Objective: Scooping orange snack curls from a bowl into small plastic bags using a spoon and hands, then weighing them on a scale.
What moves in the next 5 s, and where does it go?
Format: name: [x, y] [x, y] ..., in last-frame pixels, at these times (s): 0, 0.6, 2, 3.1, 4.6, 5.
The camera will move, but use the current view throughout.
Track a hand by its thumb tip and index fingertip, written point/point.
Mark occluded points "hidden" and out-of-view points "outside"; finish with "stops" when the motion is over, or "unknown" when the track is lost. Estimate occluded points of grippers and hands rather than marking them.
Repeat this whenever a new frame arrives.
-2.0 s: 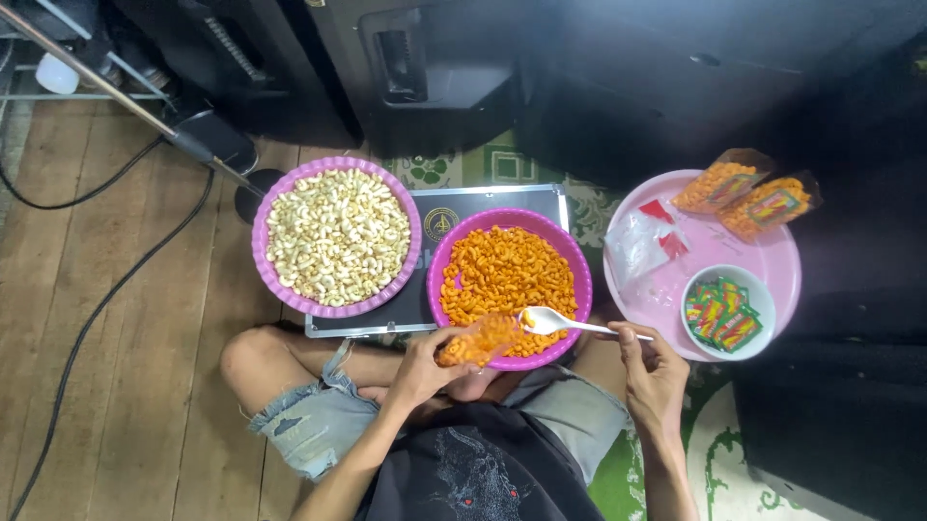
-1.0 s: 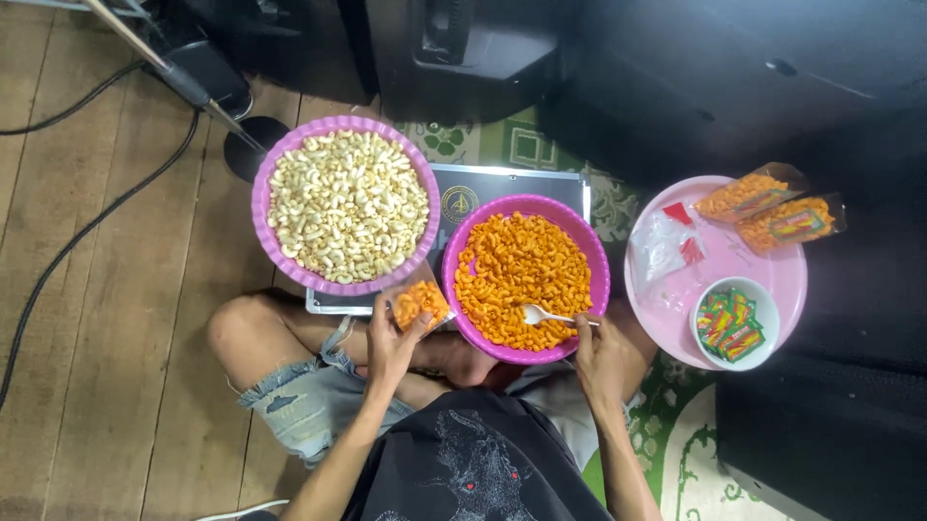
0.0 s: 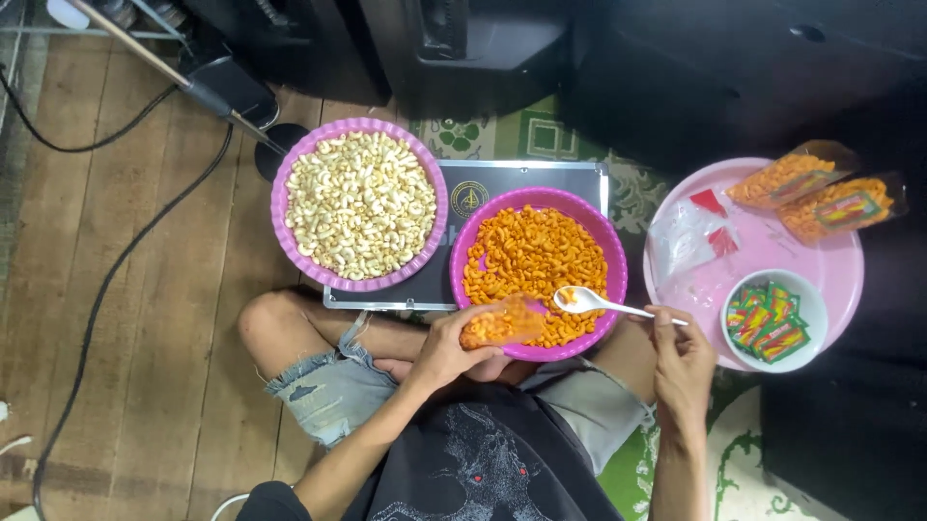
white plastic spoon: [603, 304] [608, 319] [575, 319] [539, 333] [576, 312] [571, 316]
small clear bag of orange curls: [500, 324] [512, 332] [438, 307] [495, 336] [433, 307] [447, 310]
left hand: [504, 358]/[497, 308] [514, 365]/[513, 316] [468, 324]/[440, 288] [502, 363]/[494, 316] [456, 318]/[427, 299] [473, 325]/[447, 298]
right hand: [658, 313]/[646, 310] [669, 348]/[663, 340] [621, 324]/[612, 326] [578, 355]/[569, 337] [611, 318]/[603, 320] [609, 320]/[602, 323]

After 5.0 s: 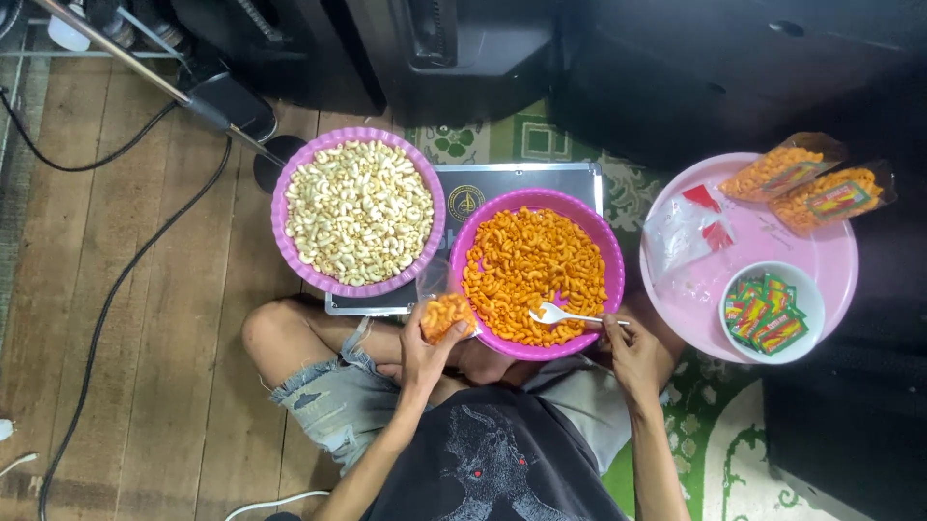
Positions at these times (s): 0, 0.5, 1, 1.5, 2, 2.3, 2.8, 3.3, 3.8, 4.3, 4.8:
white plastic spoon: [568, 316] [590, 324] [544, 336] [592, 310] [571, 308] [575, 309] [540, 292] [565, 295] [556, 310] [559, 321] [559, 321]
small clear bag of orange curls: [445, 313] [483, 344] [493, 333] [412, 291] [432, 303] [449, 305] [483, 319] [446, 310] [422, 310] [427, 304] [421, 297]
left hand: [471, 327]/[445, 301] [487, 372]/[481, 334] [500, 365]/[497, 322] [435, 295]/[402, 281] [455, 312]/[428, 291] [474, 321]/[449, 290] [500, 348]/[486, 310] [475, 329]/[456, 299] [446, 317]/[428, 296] [437, 315]/[415, 287] [430, 313]/[406, 285]
right hand: [606, 318]/[599, 321] [642, 331]/[631, 326] [594, 375]/[591, 361] [618, 319]/[614, 316] [609, 312]/[598, 316] [616, 315]/[603, 316] [593, 305]/[584, 301] [610, 309]/[597, 310] [551, 307]/[561, 286] [455, 306]/[446, 288] [457, 298]/[446, 281]

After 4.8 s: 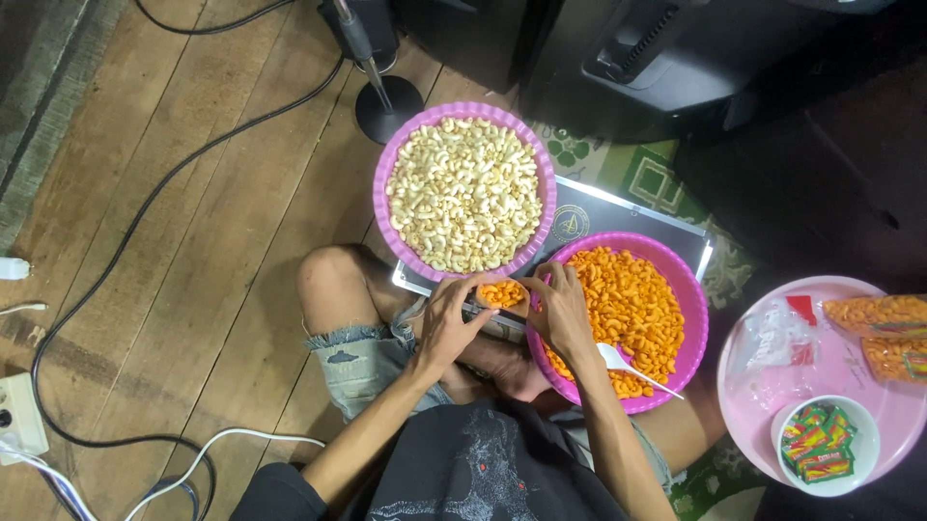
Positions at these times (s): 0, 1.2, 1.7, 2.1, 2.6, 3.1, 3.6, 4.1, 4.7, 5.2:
white plastic spoon: [629, 369] [647, 405] [676, 462] [680, 480] outside outside outside outside outside outside
small clear bag of orange curls: [500, 294] [523, 287] stops
left hand: [496, 310]/[487, 276] [601, 383]/[605, 367] [644, 440]/[644, 433] [652, 457]/[645, 448] outside/[619, 509] outside [582, 494]/[576, 497] outside [571, 509]/[534, 503] outside/[599, 516]
right hand: [524, 304]/[520, 283] [677, 431]/[673, 407] [701, 483]/[693, 456] [703, 506]/[703, 480] outside outside outside outside outside outside

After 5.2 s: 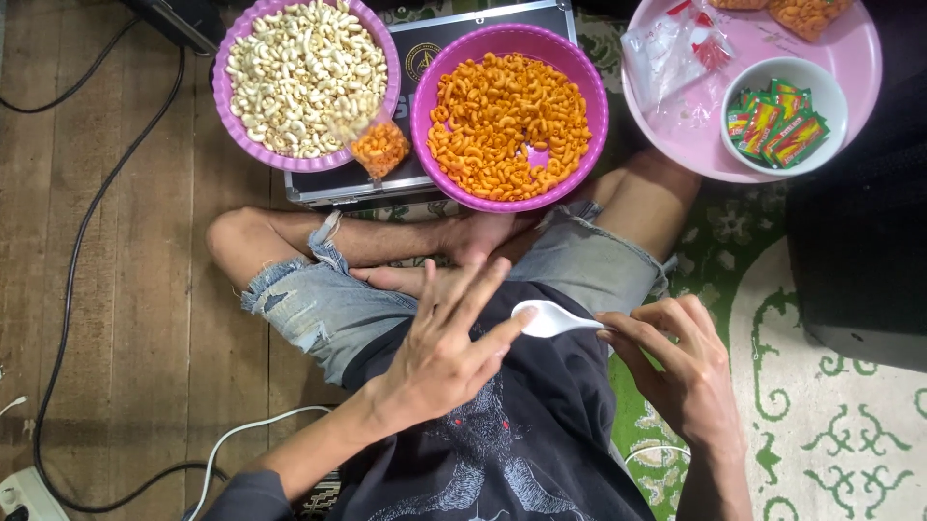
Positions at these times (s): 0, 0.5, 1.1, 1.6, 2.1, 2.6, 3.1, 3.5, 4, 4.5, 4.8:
white plastic spoon: [568, 320] [570, 305] [542, 223] [520, 204] [483, 204] [476, 198] [468, 189] [461, 191] [455, 192] [453, 192] [450, 186]
left hand: [505, 348]/[533, 309] [491, 310]/[484, 275] [507, 287]/[496, 228] [512, 293]/[486, 229] [478, 262]/[450, 211] [416, 234]/[408, 204] [444, 236]/[396, 198] [410, 233]/[373, 211] [405, 227]/[369, 202] [411, 239]/[380, 206] [408, 246]/[419, 268]
right hand: [607, 342]/[600, 316] [613, 333]/[607, 309] [575, 272]/[567, 282] [562, 261]/[558, 270] [536, 255]/[538, 260] [532, 247]/[533, 253] [524, 245]/[523, 256] [521, 247]/[521, 253] [519, 245]/[519, 246] [519, 243]/[518, 244] [518, 246]/[515, 234]

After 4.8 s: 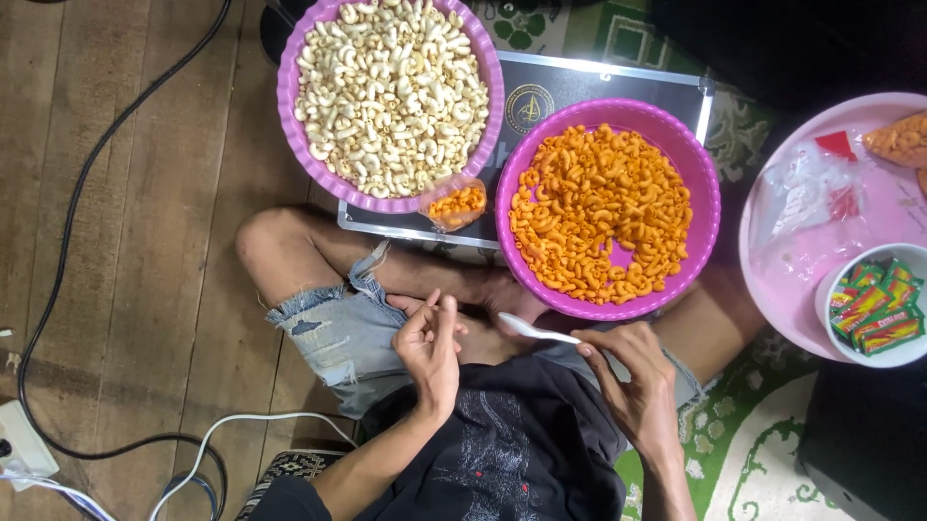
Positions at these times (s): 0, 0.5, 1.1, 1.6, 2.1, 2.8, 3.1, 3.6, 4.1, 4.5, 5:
white plastic spoon: [543, 333] [550, 321] [559, 320] [597, 289] [639, 263] [633, 269] stops
small clear bag of orange curls: [455, 203] [455, 203] [455, 203] [455, 203] [455, 203] [455, 203] [440, 217] [442, 252] [531, 329] [556, 359] [544, 347]
left hand: [450, 306]/[457, 333] [495, 382]/[469, 309] [549, 400]/[535, 326] [514, 324]/[500, 337] [509, 318]/[516, 313] [453, 247]/[446, 205] [441, 246]/[434, 240] [441, 284]/[429, 274] [511, 386]/[500, 248] [550, 389]/[567, 335] [537, 351]/[542, 309]
right hand: [578, 350]/[578, 334] [582, 343]/[583, 324] [590, 348]/[590, 327] [625, 314]/[623, 304] [622, 280]/[632, 274] [493, 252]/[473, 210] [477, 239]/[480, 210] [501, 287]/[490, 258] [562, 372]/[543, 346] [606, 408]/[589, 378] [584, 411]/[558, 374]

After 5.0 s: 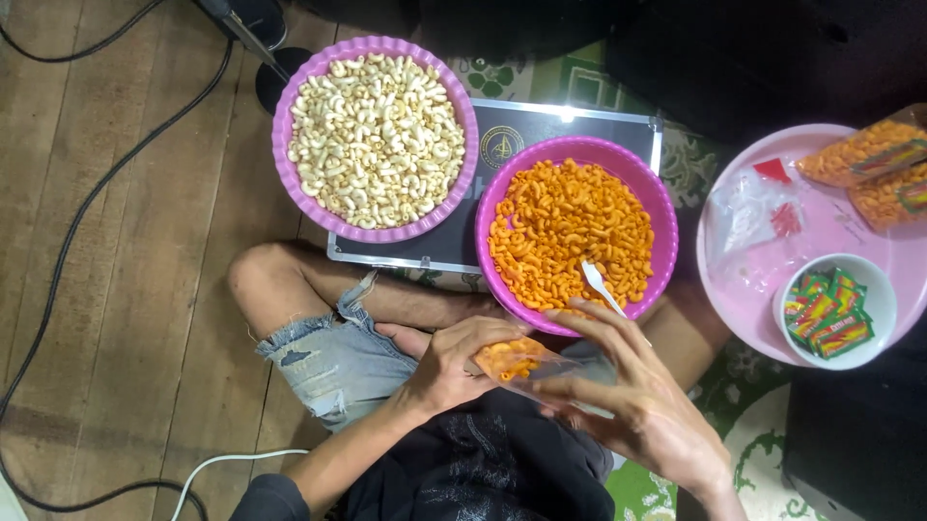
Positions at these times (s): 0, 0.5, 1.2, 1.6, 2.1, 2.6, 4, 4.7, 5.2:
small clear bag of orange curls: [519, 363] [501, 343] [492, 330] [490, 322] [449, 286] [424, 279] [465, 287] stops
left hand: [515, 374]/[517, 332] [508, 362]/[506, 317] [491, 343]/[486, 302] [497, 335]/[483, 297] [468, 305]/[439, 277] [452, 288]/[415, 264] [489, 312]/[465, 277] [488, 312]/[466, 275] [481, 312]/[458, 278]
right hand: [560, 424]/[533, 389] [510, 412]/[509, 336] [487, 400]/[503, 336] [528, 379]/[500, 328] [618, 329]/[639, 317] [625, 306]/[632, 304] [643, 303]/[642, 296] [638, 297]/[637, 291] [637, 295]/[635, 290]

